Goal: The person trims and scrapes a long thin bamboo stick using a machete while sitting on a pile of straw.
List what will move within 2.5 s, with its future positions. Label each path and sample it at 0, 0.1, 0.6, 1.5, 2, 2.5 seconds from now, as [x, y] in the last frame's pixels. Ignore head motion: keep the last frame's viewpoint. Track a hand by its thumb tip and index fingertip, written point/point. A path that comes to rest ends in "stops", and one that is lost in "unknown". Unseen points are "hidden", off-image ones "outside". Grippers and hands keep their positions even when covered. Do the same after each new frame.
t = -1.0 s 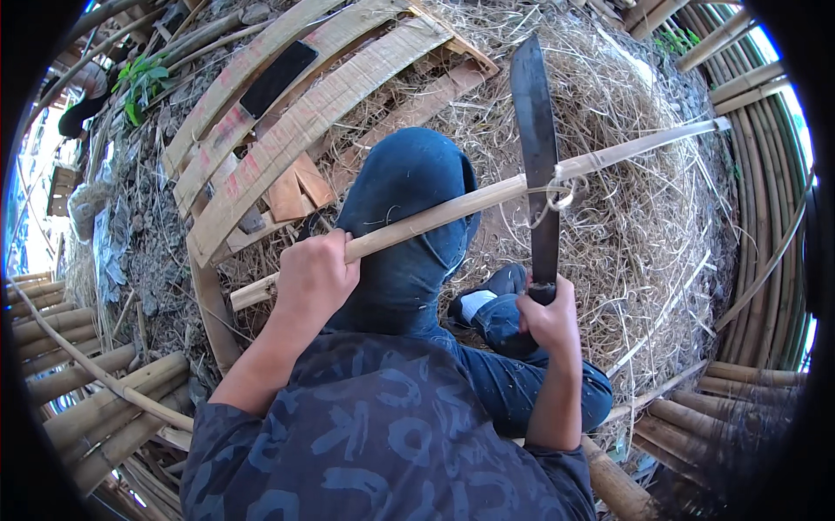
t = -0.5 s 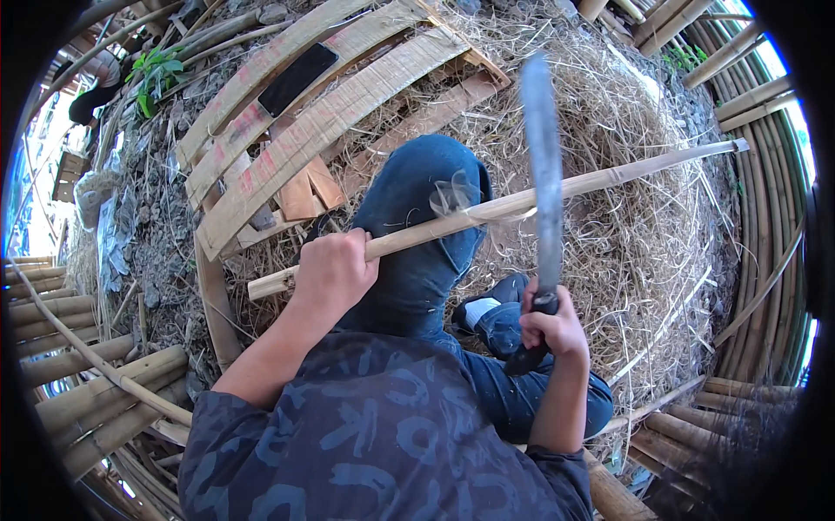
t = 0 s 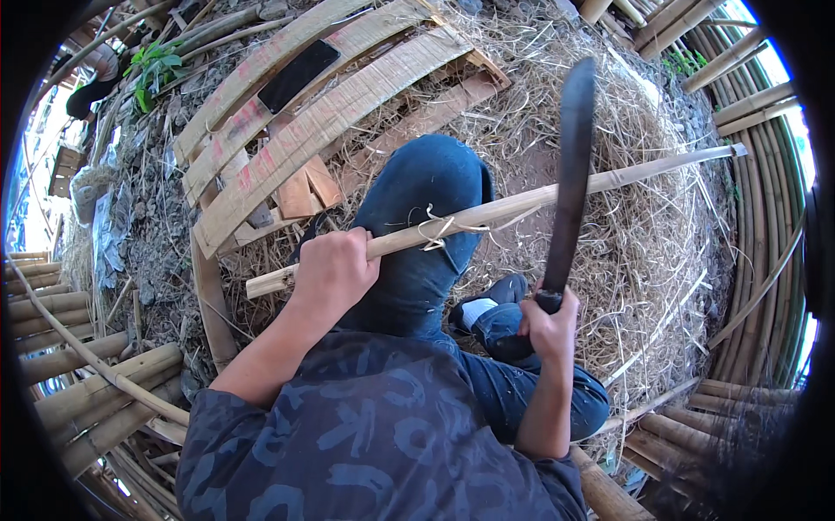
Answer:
long thin bamboo stick: [502, 208] [505, 208] [504, 208] [541, 205] [524, 200] [517, 197]
machete with black handle: [569, 208] [554, 207] [571, 210] [568, 188] [441, 233] [657, 200]
left hand: [371, 247]/[361, 247] [370, 247]/[361, 247] [371, 247]/[361, 248] [359, 243]/[347, 251] [362, 249]/[349, 259] [355, 245]/[340, 256]
right hand: [524, 303]/[532, 295] [523, 305]/[531, 296] [517, 307]/[528, 294] [552, 278]/[566, 274] [508, 254]/[525, 253] [635, 257]/[637, 268]

